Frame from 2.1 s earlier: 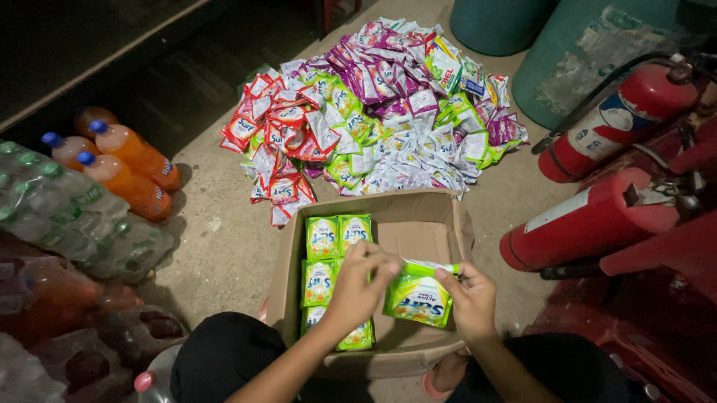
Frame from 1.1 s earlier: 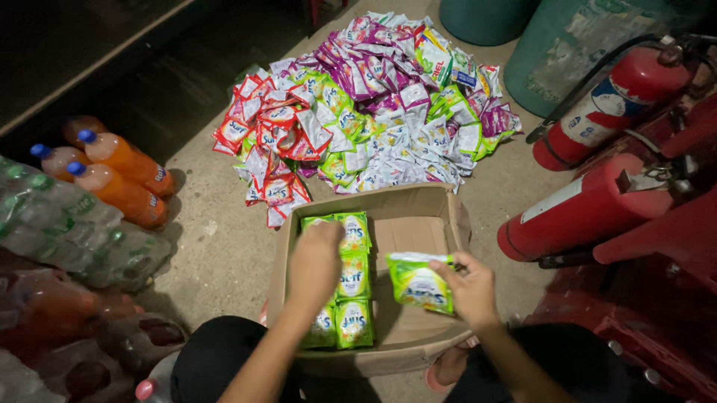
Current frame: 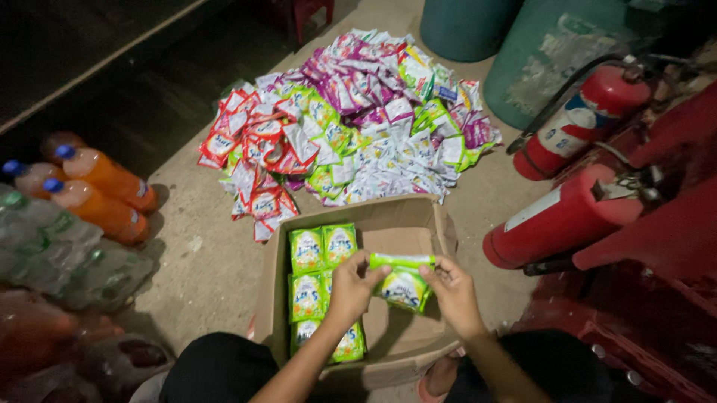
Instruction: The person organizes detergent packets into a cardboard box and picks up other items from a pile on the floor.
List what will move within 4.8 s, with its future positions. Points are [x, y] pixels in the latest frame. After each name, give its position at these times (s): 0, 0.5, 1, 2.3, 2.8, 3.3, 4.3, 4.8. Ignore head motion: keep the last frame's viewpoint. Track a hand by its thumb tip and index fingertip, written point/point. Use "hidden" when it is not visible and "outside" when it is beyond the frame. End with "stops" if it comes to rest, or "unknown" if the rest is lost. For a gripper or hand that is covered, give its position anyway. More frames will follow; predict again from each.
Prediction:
folded bundle of green Surf sachets: [401, 281] [392, 279] [387, 280] [399, 282] [387, 276] [417, 268] [391, 293] [412, 291]
left hand: [389, 270]/[382, 271] [379, 266]/[362, 252] [370, 266]/[372, 256] [382, 274]/[380, 272] [366, 267]/[362, 265] [334, 249]/[336, 246] [364, 263]/[364, 250] [379, 277]/[379, 291]
right hand: [424, 269]/[420, 264] [413, 271]/[417, 252] [406, 273]/[403, 266] [422, 261]/[425, 256] [404, 275]/[408, 252] [450, 246]/[444, 249] [435, 291]/[425, 300] [441, 263]/[436, 268]

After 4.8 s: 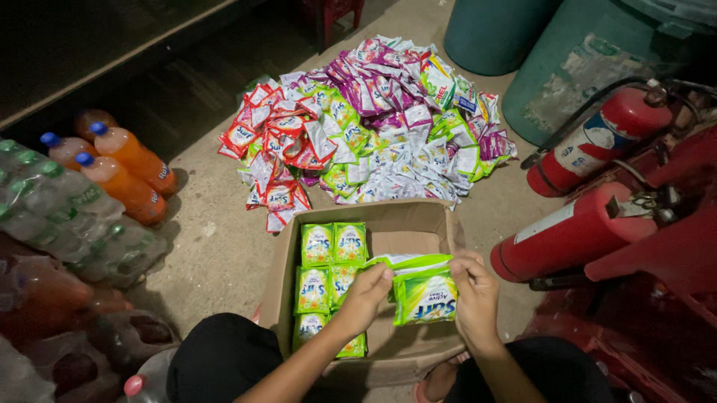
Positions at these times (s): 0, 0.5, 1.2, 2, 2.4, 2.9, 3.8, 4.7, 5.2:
folded bundle of green Surf sachets: [422, 291] [410, 293] [409, 292] [411, 295] [413, 289] [419, 295] [436, 289] [407, 286] [404, 296]
left hand: [391, 274]/[389, 288] [404, 285]/[402, 267] [400, 280]/[395, 272] [402, 281]/[381, 254] [399, 282]/[398, 264] [402, 286]/[399, 279] [373, 265]/[369, 255] [394, 281]/[389, 277] [394, 284]/[388, 279]
right hand: [453, 265]/[448, 270] [433, 266]/[432, 261] [432, 274]/[434, 256] [430, 274]/[428, 263] [431, 271]/[427, 265] [436, 276]/[434, 272] [460, 267]/[459, 262] [424, 276]/[421, 259] [419, 274]/[421, 266]

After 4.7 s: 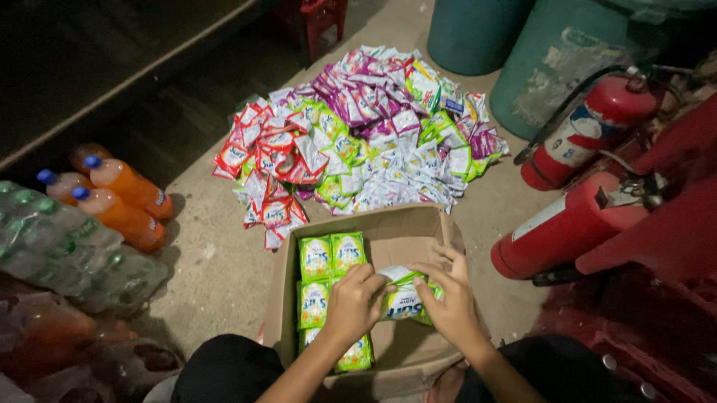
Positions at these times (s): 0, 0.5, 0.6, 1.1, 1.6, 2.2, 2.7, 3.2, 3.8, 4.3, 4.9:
folded bundle of green Surf sachets: [403, 294] [401, 305] [398, 304] [396, 289] [396, 296] [403, 301] [383, 295] [365, 290] [387, 312] [405, 324] [391, 306]
left hand: [390, 290]/[385, 286] [390, 293]/[384, 288] [386, 291]/[383, 287] [380, 276]/[376, 270] [382, 284]/[379, 279] [391, 288]/[387, 281] unknown
right hand: [419, 282]/[414, 266] [415, 281]/[416, 272] [424, 281]/[426, 270] [422, 277]/[418, 270] [414, 283]/[421, 264] [415, 288]/[412, 286] unknown

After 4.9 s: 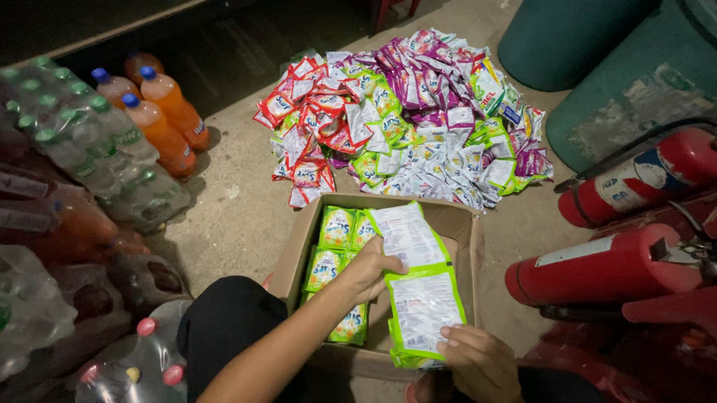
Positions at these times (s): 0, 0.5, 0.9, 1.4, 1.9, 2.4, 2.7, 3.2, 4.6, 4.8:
folded bundle of green Surf sachets: [420, 291] [424, 293] [420, 296] [423, 308] [435, 320] [450, 326] [451, 315] [409, 251] [417, 274] [411, 273]
left hand: [406, 271]/[416, 242] [412, 283]/[426, 248] [408, 272]/[425, 248] [418, 266]/[433, 254] [426, 278]/[445, 266] [425, 275]/[452, 285] [427, 280]/[453, 296] [379, 241]/[406, 239] [383, 247]/[413, 262] [402, 257]/[407, 260]
right hand: [451, 346]/[445, 345] [463, 338]/[456, 333] [460, 346]/[451, 342] [457, 358]/[450, 352] [467, 333]/[466, 334] [466, 294]/[466, 290] [447, 272]/[444, 275] [467, 265]/[435, 253] [422, 276]/[450, 247] [421, 277]/[442, 252]

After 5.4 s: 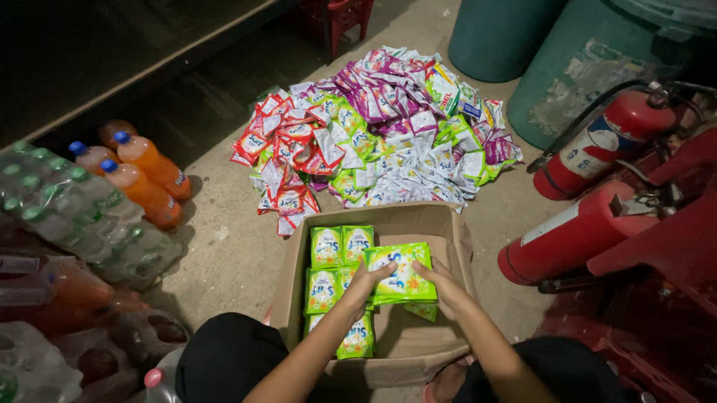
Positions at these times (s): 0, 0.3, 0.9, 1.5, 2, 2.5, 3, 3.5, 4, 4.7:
folded bundle of green Surf sachets: [400, 273] [399, 278] [389, 285] [411, 278] [403, 314] [382, 288] [335, 330] [322, 330] stops
left hand: [393, 265]/[391, 257] [395, 271]/[388, 259] [386, 271]/[371, 267] [357, 264]/[365, 264] [392, 281]/[407, 295] [379, 270]/[381, 266] [334, 306]/[340, 311] [318, 310]/[322, 314] [324, 313]/[324, 317] [318, 330]/[309, 313]
right hand: [415, 263]/[408, 259] [409, 265]/[395, 270] [405, 264]/[392, 269] [414, 272]/[417, 260] [411, 284]/[403, 289] [401, 263]/[389, 265] [334, 309]/[318, 321] [322, 318]/[310, 327] [317, 327]/[318, 338] [331, 337]/[336, 304]

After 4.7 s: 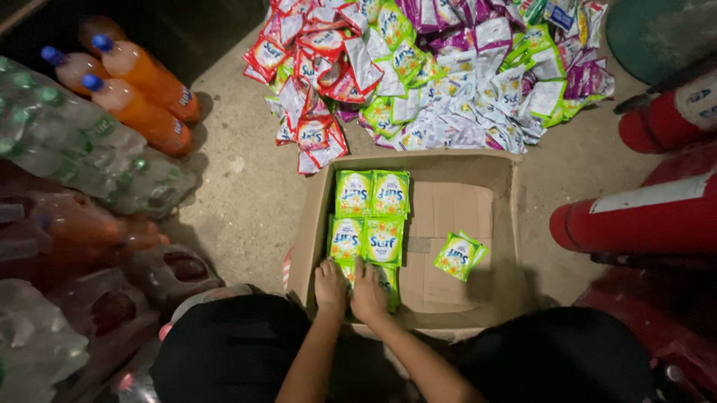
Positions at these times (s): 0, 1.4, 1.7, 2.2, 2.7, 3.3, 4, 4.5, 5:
long strip of green Surf sachets: [402, 47] [402, 47] [402, 47] [402, 47] [399, 21] [400, 46] [430, 157] [501, 220] [555, 272]
left hand: [342, 278]/[333, 259] [409, 138]/[397, 129] [400, 117]/[392, 106] [399, 94]/[394, 76] [398, 101]/[396, 76] [397, 123]/[398, 123] [431, 122]/[441, 126] [498, 117]/[518, 118] [509, 261]/[523, 238]
right hand: [355, 292]/[362, 257] [410, 138]/[405, 140] [416, 119]/[421, 110] [394, 82]/[421, 58] [405, 79]/[431, 46] [408, 128]/[405, 118] [482, 184]/[482, 165] [546, 287]/[553, 260] [575, 356]/[583, 323]

